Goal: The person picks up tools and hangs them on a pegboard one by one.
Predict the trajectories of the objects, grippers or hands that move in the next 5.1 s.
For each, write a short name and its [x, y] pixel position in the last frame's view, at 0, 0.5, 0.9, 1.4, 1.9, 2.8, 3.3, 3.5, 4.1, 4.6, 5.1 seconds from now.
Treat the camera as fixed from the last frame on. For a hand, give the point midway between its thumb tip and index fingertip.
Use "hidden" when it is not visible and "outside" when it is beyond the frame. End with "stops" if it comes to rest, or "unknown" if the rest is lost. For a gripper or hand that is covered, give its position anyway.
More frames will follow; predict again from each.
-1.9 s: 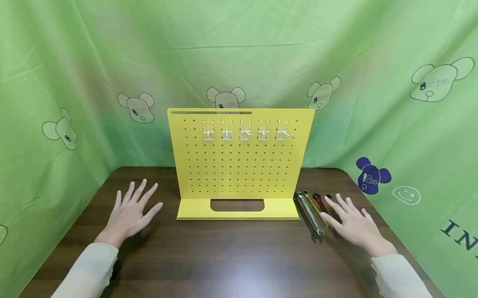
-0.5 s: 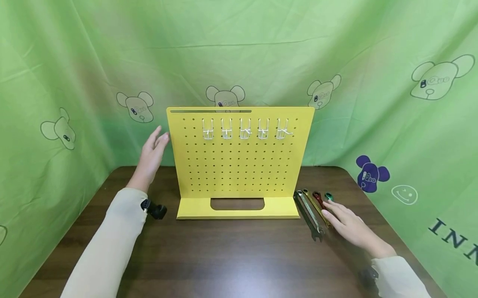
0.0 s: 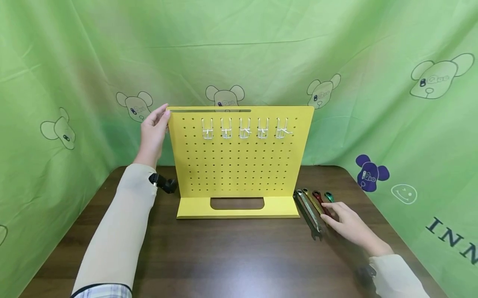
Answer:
black wrench: [305, 214] [305, 214] [305, 214] [305, 214] [306, 215] [306, 213] [308, 212] [310, 211] [316, 204] [301, 193] [270, 189]
right hand: [334, 210] [330, 211] [323, 214] [317, 213] [320, 215] [323, 213] [320, 215] [320, 213] [326, 202] [311, 193] [281, 189]

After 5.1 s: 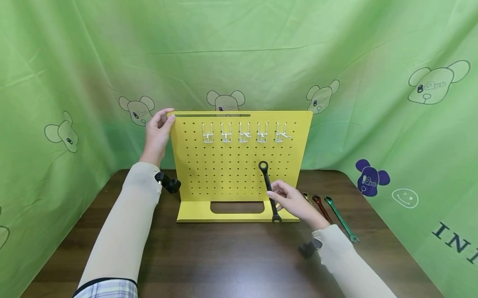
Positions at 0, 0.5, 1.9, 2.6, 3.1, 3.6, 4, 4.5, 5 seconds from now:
black wrench: [270, 192] [242, 184] [213, 166] [209, 162] stops
right hand: [281, 193] [253, 185] [223, 167] [222, 166] [224, 169] [234, 179] [251, 188] [280, 199] [309, 207]

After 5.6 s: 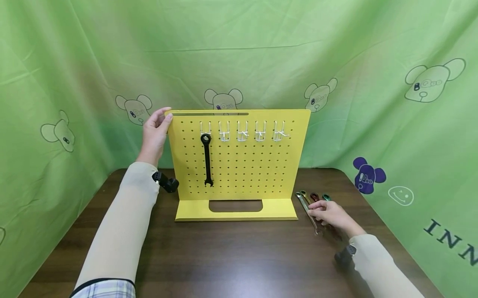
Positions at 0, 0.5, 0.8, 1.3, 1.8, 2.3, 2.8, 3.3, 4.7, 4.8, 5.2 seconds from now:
silver wrench: [308, 213] [308, 213] [309, 213] [309, 212] [310, 212] [311, 211] [314, 209] [313, 204] [252, 181] [246, 178] [233, 168]
right hand: [321, 211] [321, 212] [320, 213] [321, 214] [320, 212] [321, 211] [325, 208] [322, 203] [262, 181] [257, 178] [245, 166]

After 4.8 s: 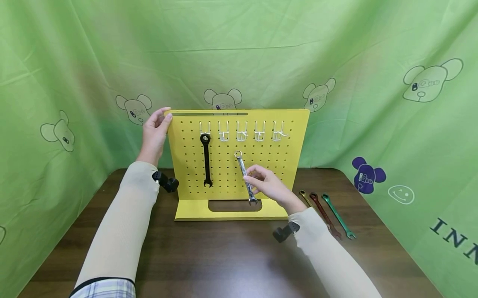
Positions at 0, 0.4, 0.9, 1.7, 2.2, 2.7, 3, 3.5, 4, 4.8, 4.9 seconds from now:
silver wrench: [246, 178] [232, 168] [229, 163] [228, 160] [226, 158] stops
right hand: [257, 178] [244, 166] [240, 161] [240, 160] [241, 158] [244, 158] [246, 161] [251, 165] [267, 176] [307, 194] [312, 196]

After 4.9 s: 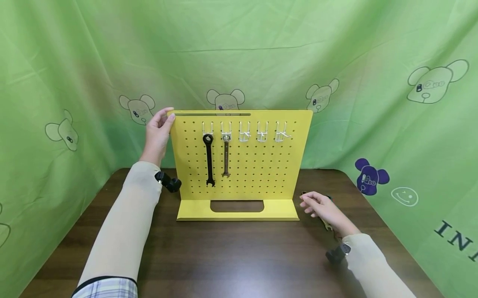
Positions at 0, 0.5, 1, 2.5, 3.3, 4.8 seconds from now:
gold wrench: [317, 211] [317, 211] [317, 211] [318, 209] [320, 210] [295, 191]
right hand: [315, 197] [331, 204] [329, 206] [326, 209] [329, 207] [304, 187]

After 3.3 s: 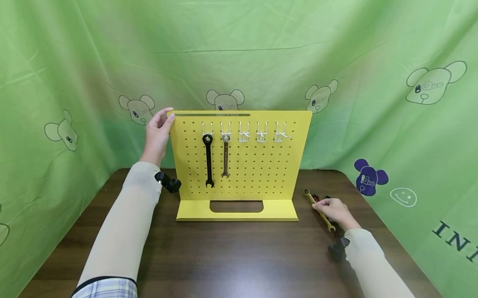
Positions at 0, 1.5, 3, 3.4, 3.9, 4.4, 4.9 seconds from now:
gold wrench: [319, 210] [294, 191] [254, 163] [252, 162] [248, 158] [247, 158] [245, 154]
right hand: [328, 207] [303, 187] [265, 158] stops

